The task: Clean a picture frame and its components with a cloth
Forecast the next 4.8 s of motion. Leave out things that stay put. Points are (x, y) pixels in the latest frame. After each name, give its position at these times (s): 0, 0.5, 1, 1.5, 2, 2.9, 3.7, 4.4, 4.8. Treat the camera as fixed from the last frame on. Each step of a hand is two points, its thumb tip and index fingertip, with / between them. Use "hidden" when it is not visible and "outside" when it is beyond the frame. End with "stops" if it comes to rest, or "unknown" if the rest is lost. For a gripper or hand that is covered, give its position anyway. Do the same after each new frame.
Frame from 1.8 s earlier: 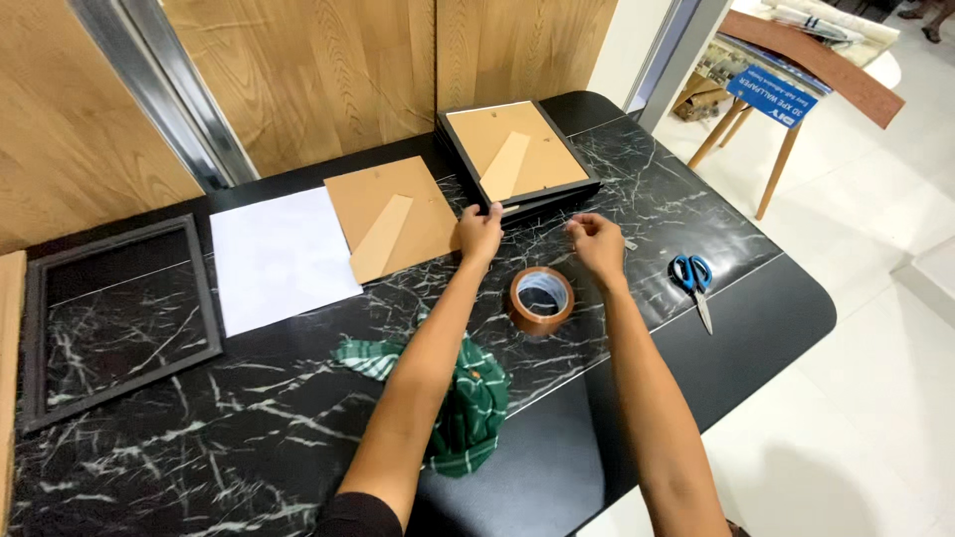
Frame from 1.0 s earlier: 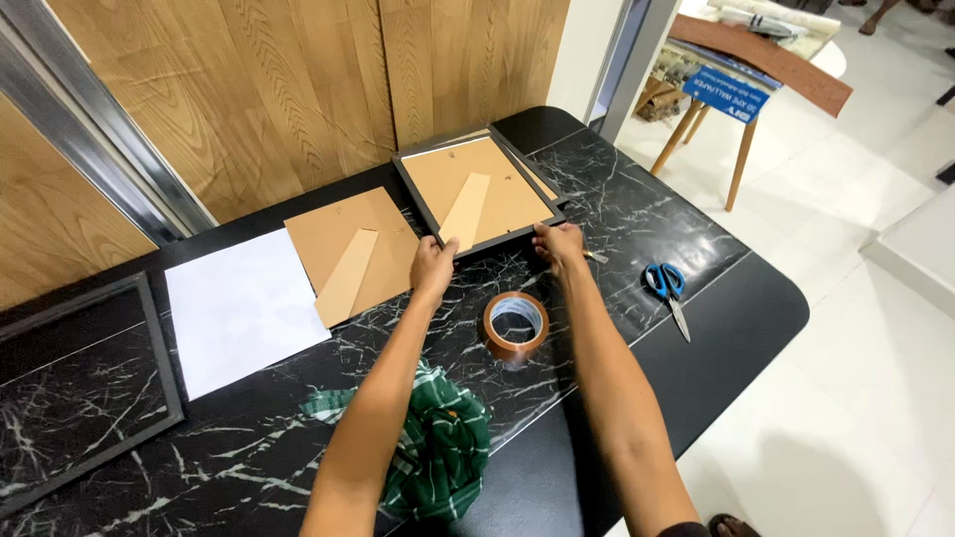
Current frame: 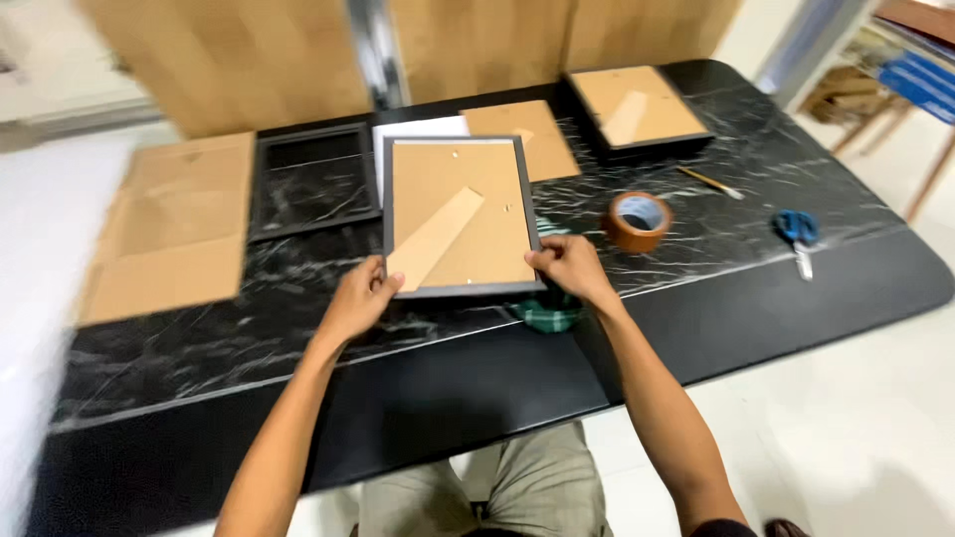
black picture frame: (460, 213) (400, 301) (401, 306) (401, 306) (401, 306) (406, 307) (412, 302) stops
brown backing board with stand: (460, 213) (399, 303) (397, 306) (397, 306) (397, 306) (401, 305) (402, 291) (447, 239) (498, 178)
green plaid cloth: (551, 298) (551, 298) (542, 260) (405, 284) (376, 248) (427, 313) (528, 283) stops
left hand: (396, 277)/(390, 268) (343, 365)/(327, 363) (385, 311)/(373, 281) (367, 283)/(354, 260) (356, 286)/(329, 256) (365, 299)/(343, 261) (418, 301)/(394, 280) (407, 267)/(407, 259) (466, 202)/(445, 196)
right hand: (527, 258)/(533, 251) (472, 324)/(482, 309) (497, 269)/(521, 228) (401, 283)/(393, 275) (358, 274)/(352, 270) (414, 319)/(408, 319) (480, 270)/(485, 256) (506, 238)/(500, 230) (550, 202)/(560, 184)

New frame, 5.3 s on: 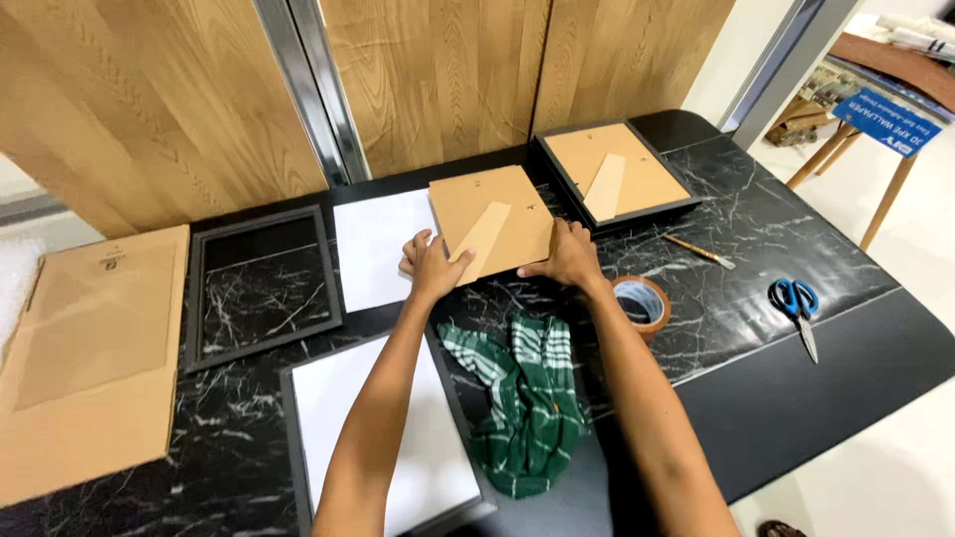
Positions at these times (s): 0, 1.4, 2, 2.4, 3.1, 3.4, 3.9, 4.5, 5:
white paper sheet: (385, 440) (385, 440) (385, 440) (385, 431) (390, 231) (396, 245) stops
green plaid cloth: (521, 400) (521, 400) (521, 400) (521, 400) (521, 400) (521, 400) (520, 404) (311, 469) (381, 490)
left hand: (473, 252)/(447, 237) (347, 383)/(324, 346) (350, 399)/(325, 358) (344, 396)/(323, 353) (386, 312)/(359, 277) (398, 302)/(386, 283) (354, 320)/(350, 309) (294, 441)/(288, 429) (307, 428)/(294, 416)
right hand: (515, 276)/(557, 219) (422, 434)/(423, 362) (425, 447)/(427, 382) (424, 437)/(428, 345) (453, 261)/(457, 249) (442, 265)/(456, 247) (537, 386)/(517, 354) (328, 491)/(310, 442) (414, 436)/(390, 420)

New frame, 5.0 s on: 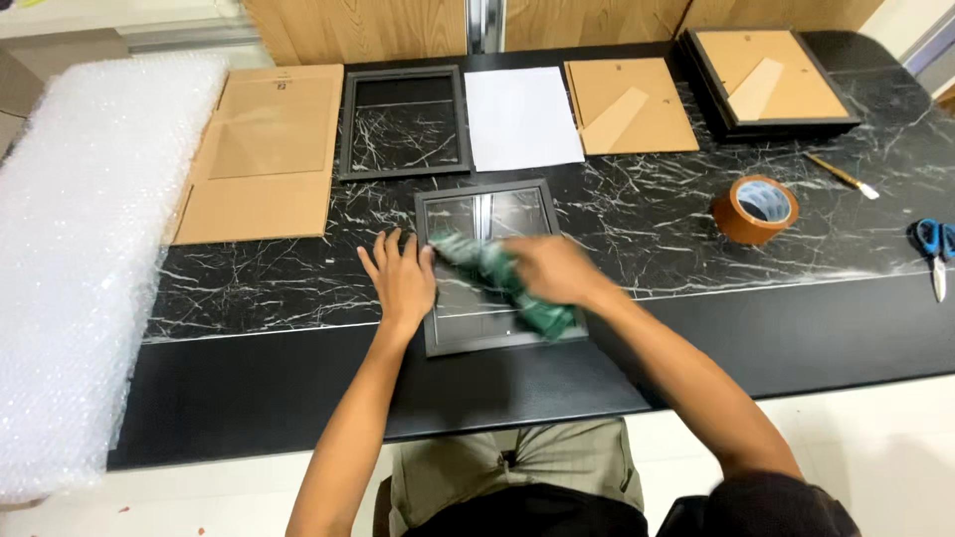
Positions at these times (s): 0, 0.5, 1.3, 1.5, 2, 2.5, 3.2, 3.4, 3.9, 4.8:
clear glass pane: (497, 267) (497, 264) (502, 254) (501, 259) (501, 244) (536, 196) (493, 159) (506, 189) (509, 237) (281, 155)
green plaid cloth: (504, 279) (648, 217) (648, 217) (648, 217) (648, 217) (648, 217) (628, 171) (484, 192) (540, 219) (366, 188)
left hand: (426, 248)/(414, 239) (429, 247)/(420, 231) (502, 175)/(492, 167) (495, 167)/(486, 172) (490, 152)/(481, 160) (487, 162)/(491, 141) (435, 185)/(464, 181) (480, 195)/(464, 192) (437, 198)/(460, 202) (276, 179)/(263, 156)
right hand: (518, 272)/(498, 255) (539, 210)/(555, 204) (564, 199)/(559, 198) (561, 198)/(554, 196) (554, 203)/(543, 208) (638, 150)/(614, 156) (619, 195)/(612, 181) (495, 201)/(470, 188) (557, 187)/(533, 211) (366, 155)/(380, 161)

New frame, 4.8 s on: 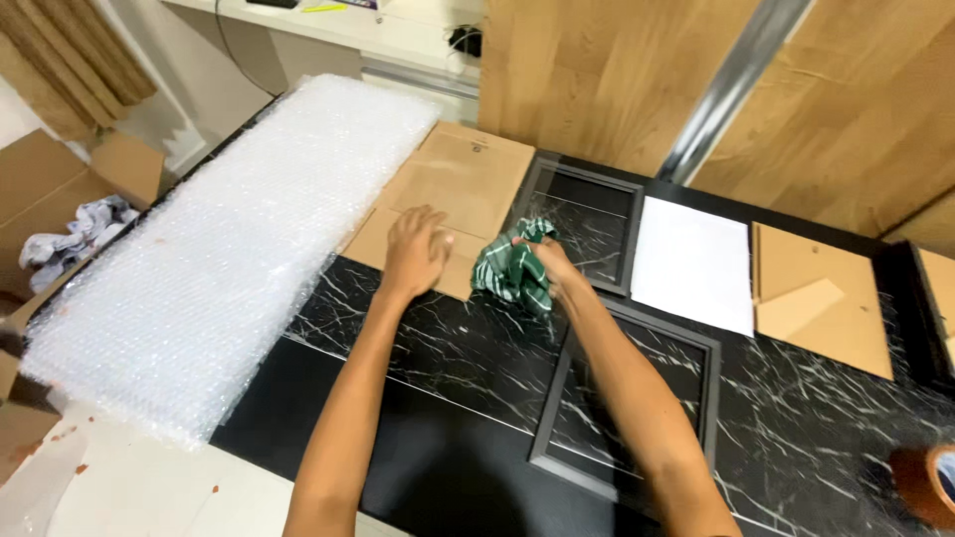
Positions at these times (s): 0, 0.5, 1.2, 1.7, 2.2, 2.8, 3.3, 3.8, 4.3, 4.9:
black picture frame: (630, 406) (630, 406) (630, 406) (630, 406) (630, 406) (630, 406) (630, 406) (630, 406) (626, 414) (619, 218)
clear glass pane: (460, 216) (456, 208) (463, 188) (448, 181) stops
green plaid cloth: (515, 268) (491, 241) (504, 262) (667, 303) (603, 300) (570, 439) (667, 413) (739, 395) (794, 438) (794, 438)
left hand: (450, 238)/(447, 213) (437, 224)/(437, 210) (434, 224)/(434, 212) (460, 240)/(459, 228) (568, 363)/(563, 328) (563, 365)/(574, 328) (568, 369)/(569, 335) (568, 375)/(566, 338) (558, 383)/(555, 355) (552, 289)/(545, 265)
right hand: (527, 239)/(534, 247) (489, 215)/(493, 224) (497, 234)/(508, 242) (665, 274)/(681, 273) (610, 304)/(611, 296) (587, 462)/(573, 446) (698, 427)/(698, 398) (771, 406)/(782, 395) (690, 445)/(713, 433) (681, 249)/(683, 246)

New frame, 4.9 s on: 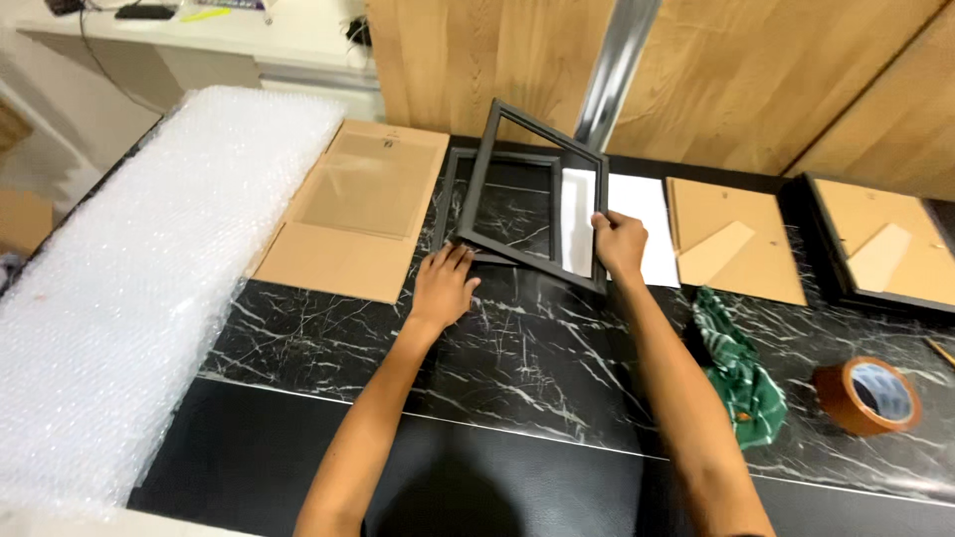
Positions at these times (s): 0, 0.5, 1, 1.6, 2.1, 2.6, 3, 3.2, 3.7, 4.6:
black picture frame: (537, 197) (488, 203) (488, 202) (497, 202) stops
green plaid cloth: (737, 376) (737, 376) (737, 376) (710, 403) (748, 427) stops
black picture frame: (889, 243) (889, 243) (889, 243) (889, 243) (889, 243) (889, 243) (872, 243) (874, 257) (884, 281) (636, 310)
brown backing board with stand: (889, 242) (889, 242) (889, 242) (889, 242) (889, 242) (889, 242) (872, 242) (873, 257) (883, 281) (636, 310)
left hand: (480, 278)/(470, 255) (447, 255)/(433, 231) (435, 262)/(423, 229) (680, 347)/(688, 313) (831, 330)/(830, 301) (839, 336)/(847, 310) (842, 335)/(853, 313) (840, 329)/(844, 307) (842, 285)/(803, 282) (574, 300)/(573, 290)
right hand: (598, 218)/(600, 215) (540, 199)/(548, 201) (534, 208)/(552, 211) (696, 375)/(704, 362) (937, 346)/(933, 343) (912, 290)/(890, 309) (903, 293)/(891, 307) (907, 311)/(896, 321) (924, 331)/(920, 343) (740, 386)/(732, 395)

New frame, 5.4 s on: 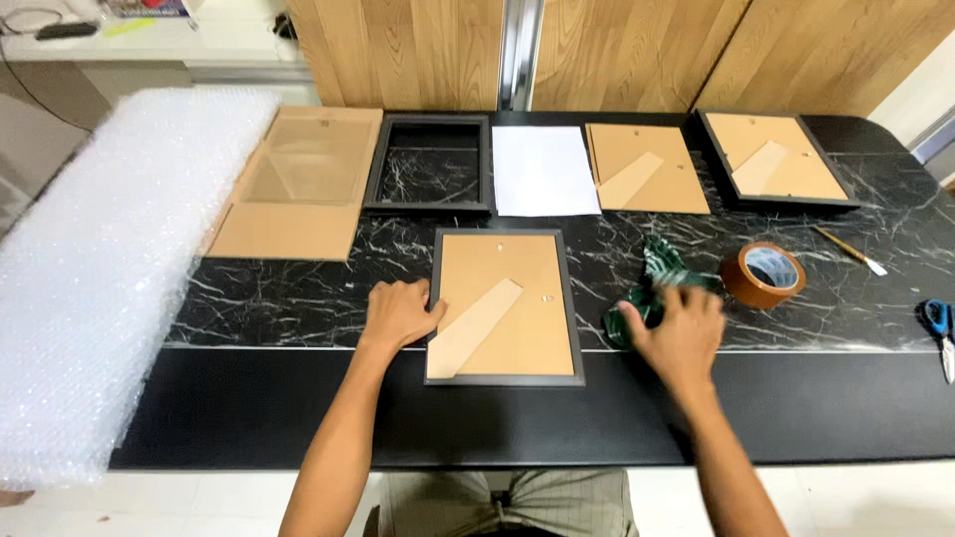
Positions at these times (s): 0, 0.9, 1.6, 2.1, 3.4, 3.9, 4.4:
green plaid cloth: (658, 295) (645, 284) (617, 280) (476, 275) (650, 293) stops
left hand: (439, 303)/(422, 303) (448, 310)/(432, 312) (450, 259)/(436, 244) (436, 259)/(434, 248) (437, 307)/(429, 280) (507, 307)/(487, 284) (512, 305)/(494, 277)
right hand: (625, 306)/(659, 294) (565, 300)/(576, 295) (622, 290)/(638, 256) (491, 275)/(487, 244) (530, 308)/(537, 285) (535, 300)/(546, 282) (562, 276)/(563, 266)

